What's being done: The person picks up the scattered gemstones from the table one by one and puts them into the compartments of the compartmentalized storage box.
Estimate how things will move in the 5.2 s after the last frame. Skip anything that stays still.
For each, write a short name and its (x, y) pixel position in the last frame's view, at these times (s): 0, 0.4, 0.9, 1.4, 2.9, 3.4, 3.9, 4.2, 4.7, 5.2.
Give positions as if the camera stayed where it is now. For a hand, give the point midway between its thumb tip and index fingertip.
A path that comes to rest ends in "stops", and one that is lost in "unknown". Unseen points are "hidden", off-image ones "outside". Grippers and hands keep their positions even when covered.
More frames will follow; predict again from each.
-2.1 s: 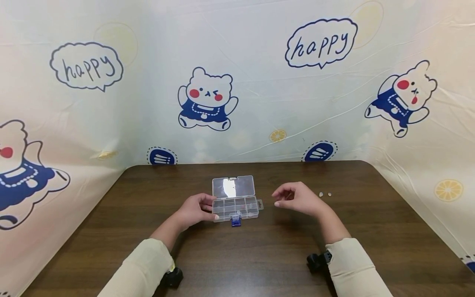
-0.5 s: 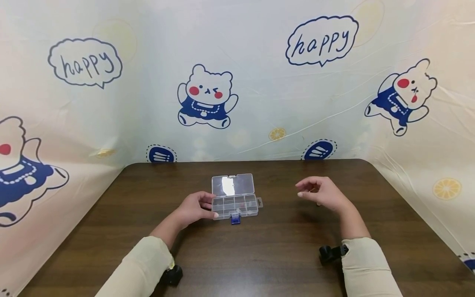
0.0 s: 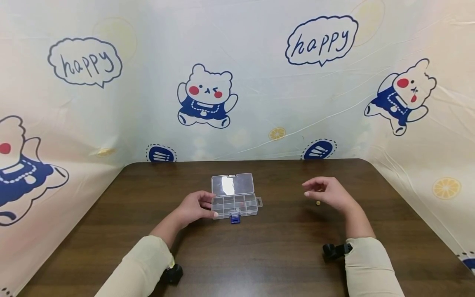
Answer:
yellow gemstone: (318, 203) (318, 203) (318, 203) (318, 203) (315, 196) (309, 193) (299, 191) (293, 190) (285, 191) (276, 194)
right hand: (298, 191) (305, 193) (311, 197) (311, 203) (309, 196) (302, 193) (291, 190) (286, 190) (278, 191) (269, 194)

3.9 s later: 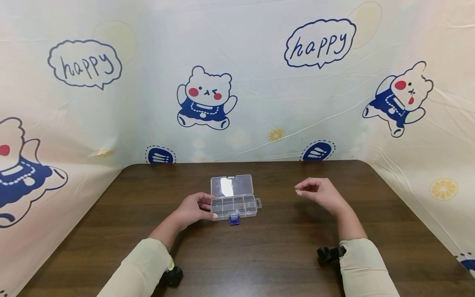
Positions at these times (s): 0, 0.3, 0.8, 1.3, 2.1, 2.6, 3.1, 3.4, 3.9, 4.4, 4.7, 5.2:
yellow gemstone: (298, 192) (292, 191) (284, 192) (275, 195) (265, 192) (257, 191) (250, 190) (247, 191) (240, 192) (233, 192) (231, 193) (228, 194)
right hand: (290, 192) (285, 191) (277, 192) (268, 195) (257, 192) (250, 191) (243, 190) (239, 192) (232, 193) (226, 193) (223, 194) (222, 195)

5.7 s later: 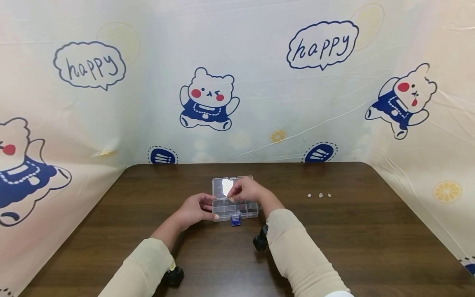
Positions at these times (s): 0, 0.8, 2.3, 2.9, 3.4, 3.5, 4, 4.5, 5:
right hand: (223, 200) (228, 199) (239, 200) (242, 200) (247, 199) (248, 199) (254, 199) (261, 199) (269, 197)

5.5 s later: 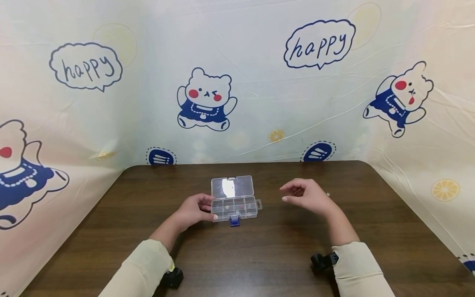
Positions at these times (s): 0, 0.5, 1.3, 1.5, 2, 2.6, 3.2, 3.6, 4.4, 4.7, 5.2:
right hand: (275, 196) (284, 194) (296, 193) (299, 193) (307, 193) (314, 192) (321, 193) stops

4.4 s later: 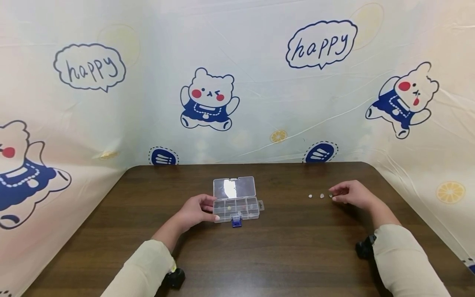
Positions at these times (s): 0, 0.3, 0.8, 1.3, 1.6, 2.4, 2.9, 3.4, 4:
small pale gemstone: (331, 196) (331, 196) (331, 196) (329, 194) (329, 194) (328, 192) (324, 192) (318, 191) (312, 192)
right hand: (325, 197) (324, 197) (323, 195) (323, 197) (323, 196) (322, 194) (318, 193) (312, 193) (306, 194)

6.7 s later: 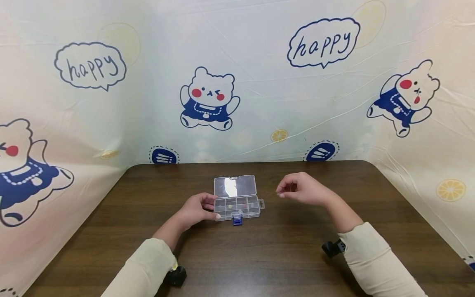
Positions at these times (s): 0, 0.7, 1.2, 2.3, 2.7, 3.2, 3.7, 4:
small pale gemstone: (279, 195) (267, 197) (257, 198) (237, 202) (232, 205) stops
right hand: (272, 196) (261, 199) (250, 200) (230, 205) (226, 206) stops

